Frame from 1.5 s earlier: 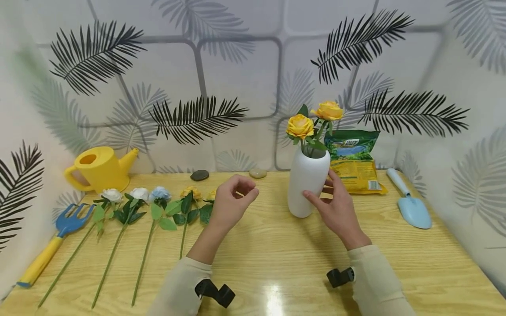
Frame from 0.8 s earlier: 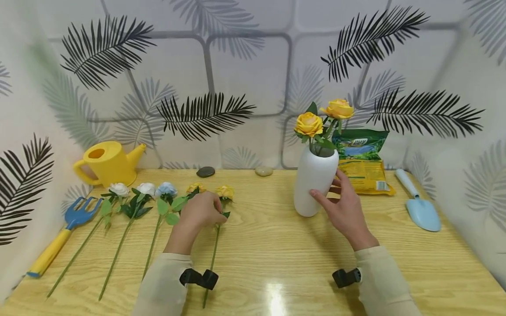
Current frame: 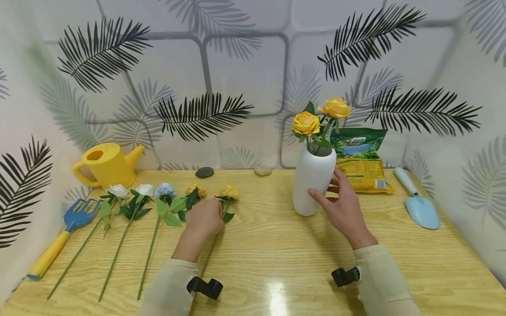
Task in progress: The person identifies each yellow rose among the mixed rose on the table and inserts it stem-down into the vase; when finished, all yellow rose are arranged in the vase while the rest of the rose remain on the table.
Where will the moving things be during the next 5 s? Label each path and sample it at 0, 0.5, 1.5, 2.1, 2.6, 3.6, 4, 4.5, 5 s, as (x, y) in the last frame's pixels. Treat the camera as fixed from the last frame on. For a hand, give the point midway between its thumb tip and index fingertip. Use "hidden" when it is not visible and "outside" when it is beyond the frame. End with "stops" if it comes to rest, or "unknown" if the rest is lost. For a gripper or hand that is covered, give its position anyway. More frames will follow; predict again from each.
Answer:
yellow rose: (228, 195) (237, 190) (252, 133) (352, 65) (387, 35) (425, 4) (410, 21) (392, 47) (388, 57)
left hand: (225, 219) (231, 209) (247, 175) (312, 132) (339, 109) (363, 82) (354, 91) (347, 103) (344, 109)

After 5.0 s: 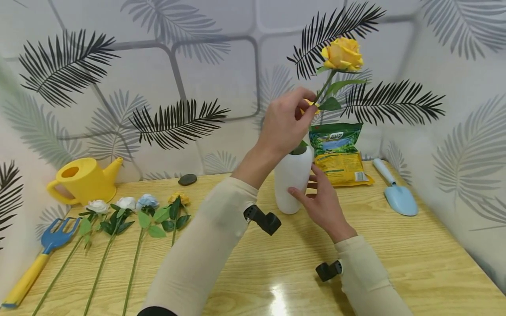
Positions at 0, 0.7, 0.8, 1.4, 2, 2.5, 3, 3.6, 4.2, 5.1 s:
yellow rose: (342, 57) (342, 59) (339, 59) (339, 65) (335, 110) stops
left hand: (313, 108) (316, 105) (316, 105) (317, 108) (317, 116) (315, 113) (314, 111) (312, 111) (303, 112) (228, 154)

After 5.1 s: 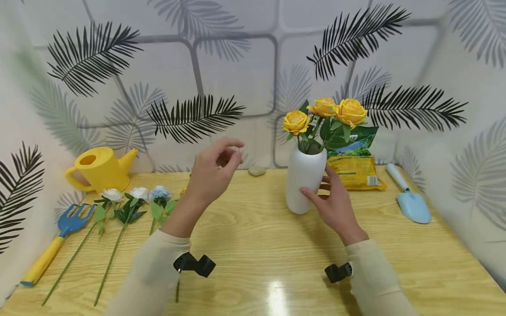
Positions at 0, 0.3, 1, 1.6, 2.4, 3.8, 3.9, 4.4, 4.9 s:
yellow rose: (183, 191) (183, 191) (183, 191) (190, 193) (198, 193) (239, 125) (243, 118) (265, 85) (291, 70)
left hand: (244, 151) (217, 174) (197, 207) (196, 218) (194, 218) (233, 178) (238, 174) (262, 153) (285, 144)

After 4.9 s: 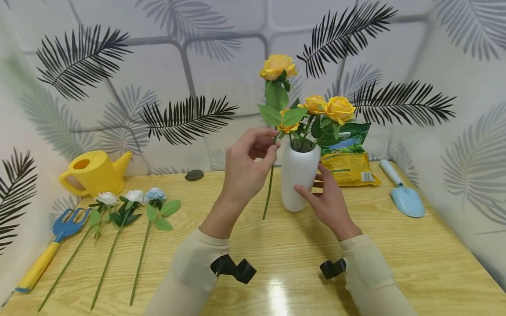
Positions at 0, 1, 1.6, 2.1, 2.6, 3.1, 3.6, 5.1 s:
yellow rose: (277, 69) (300, 47) (308, 3) (309, 1) (306, 5) (313, 12) (307, 18) (293, 37)
left hand: (276, 142) (291, 127) (307, 91) (307, 84) (305, 87) (303, 97) (306, 101) (304, 110)

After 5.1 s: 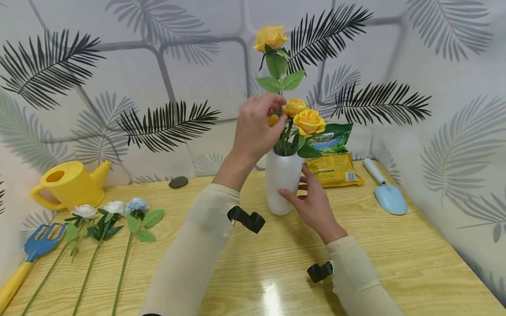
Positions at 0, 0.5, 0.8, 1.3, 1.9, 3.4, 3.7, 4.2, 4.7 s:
yellow rose: (270, 40) (255, 49) (254, 50) (264, 59) (277, 77) (283, 95) (288, 104) stops
left hand: (284, 113) (282, 115) (282, 116) (280, 117) (279, 119) (279, 131) (277, 133) (271, 137) (258, 149)

